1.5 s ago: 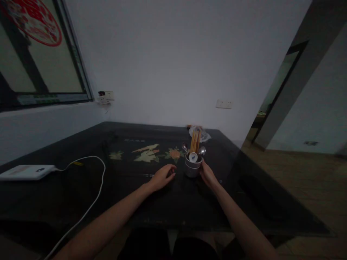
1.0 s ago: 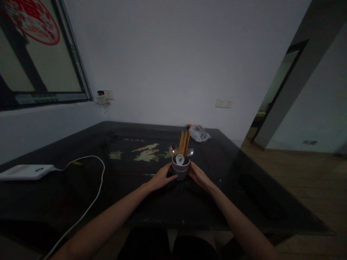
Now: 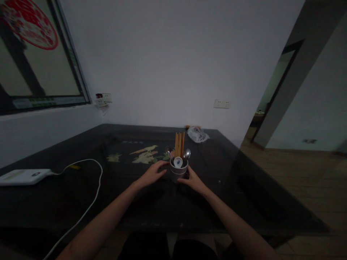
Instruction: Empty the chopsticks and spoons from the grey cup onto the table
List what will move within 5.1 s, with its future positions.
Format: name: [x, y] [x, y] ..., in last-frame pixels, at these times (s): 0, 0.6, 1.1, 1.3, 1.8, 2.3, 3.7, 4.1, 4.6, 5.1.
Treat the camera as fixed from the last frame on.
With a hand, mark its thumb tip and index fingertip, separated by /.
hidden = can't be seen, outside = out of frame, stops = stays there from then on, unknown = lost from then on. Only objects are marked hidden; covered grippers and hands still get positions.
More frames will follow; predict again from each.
bunch of wooden chopsticks: [179, 147] [179, 146] [179, 147] [179, 147] [177, 147] [178, 146] [127, 156] [127, 161] stops
left hand: [167, 171]/[170, 164] [177, 158]/[178, 155] [182, 155]/[181, 154] [183, 155]/[181, 155] [179, 153]/[179, 155] [178, 151]/[178, 154] [132, 156]/[131, 154] [136, 159]/[133, 153] [141, 160]/[135, 156] [138, 162]/[135, 158]

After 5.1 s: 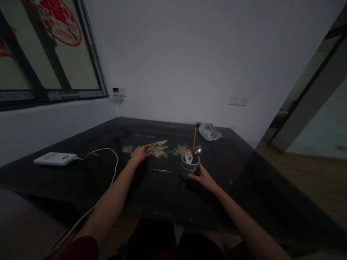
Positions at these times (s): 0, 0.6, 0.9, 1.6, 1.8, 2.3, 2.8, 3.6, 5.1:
bunch of wooden chopsticks: [142, 153] [143, 154] [144, 154] [145, 159] stops
left hand: [150, 155]/[147, 151] [151, 155]/[149, 153] [152, 156]/[150, 154] [146, 156]/[144, 153] [145, 157]/[144, 153] [145, 155]/[144, 153] [144, 154]/[144, 152] [146, 159]/[143, 159] [147, 151]/[145, 151]

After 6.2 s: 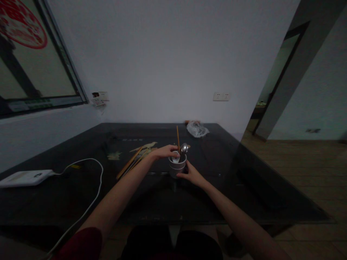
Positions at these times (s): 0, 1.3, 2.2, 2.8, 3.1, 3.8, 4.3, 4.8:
single wooden chopstick: [178, 140] [175, 142] [183, 139] [167, 137] [167, 126] [178, 147] [177, 145] [164, 130]
white ceramic spoon: [176, 157] [176, 157] [176, 157] [176, 157] [176, 157] [177, 157] [179, 152] [167, 138]
left hand: [179, 157]/[183, 154] [179, 158]/[179, 160] [180, 153]/[177, 152] [172, 142]/[172, 139] [177, 129]/[177, 127] [177, 154]/[176, 152] [177, 146]/[178, 145] [170, 131]/[170, 130]

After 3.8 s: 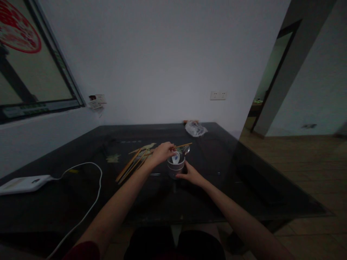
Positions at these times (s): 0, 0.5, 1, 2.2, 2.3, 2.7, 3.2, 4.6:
single wooden chopstick: [176, 147] [175, 145] [162, 131] [182, 146] [181, 146] [152, 132] [115, 139] [129, 154]
white ceramic spoon: [176, 157] [177, 152] [165, 139] hidden hidden [152, 136] [115, 142] [129, 157]
metal spoon: [187, 150] [187, 150] [187, 150] [186, 150] [186, 149] [157, 138] hidden [107, 171]
left hand: [176, 154]/[174, 152] [175, 146]/[176, 145] [168, 131]/[168, 131] [188, 156]/[183, 152] [188, 153]/[183, 151] [160, 137]/[159, 136] [122, 143]/[120, 144] [130, 160]/[130, 158]

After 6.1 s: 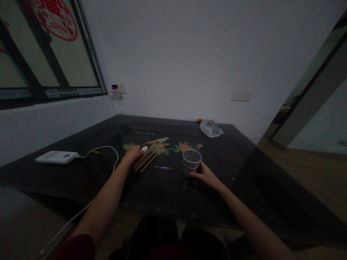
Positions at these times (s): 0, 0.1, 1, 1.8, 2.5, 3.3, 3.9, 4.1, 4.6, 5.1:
grey cup: [191, 163] [191, 163] [191, 163] [191, 163] [191, 163] [191, 163] [191, 164] [191, 163] [191, 161] [153, 136]
right hand: [190, 174]/[191, 158] [190, 174]/[191, 158] [190, 174]/[192, 158] [190, 174]/[191, 157] [190, 174]/[191, 158] [190, 174]/[191, 157] [190, 176]/[192, 156] [190, 177]/[192, 157] [190, 175]/[192, 156] [184, 170]/[183, 158]

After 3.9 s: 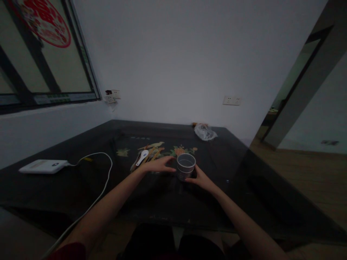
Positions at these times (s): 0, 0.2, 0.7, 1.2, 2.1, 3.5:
grey cup: [185, 168] [185, 167] [186, 165] [147, 141] [126, 147] [126, 148]
left hand: [174, 170]/[176, 161] [184, 179]/[186, 162] [187, 178]/[184, 160] [153, 149]/[145, 139] [131, 152]/[122, 147] [126, 145]/[113, 136]
right hand: [185, 180]/[187, 160] [185, 181]/[186, 161] [185, 179]/[187, 160] [179, 174]/[178, 162] [179, 179]/[175, 177] [179, 179]/[176, 176]

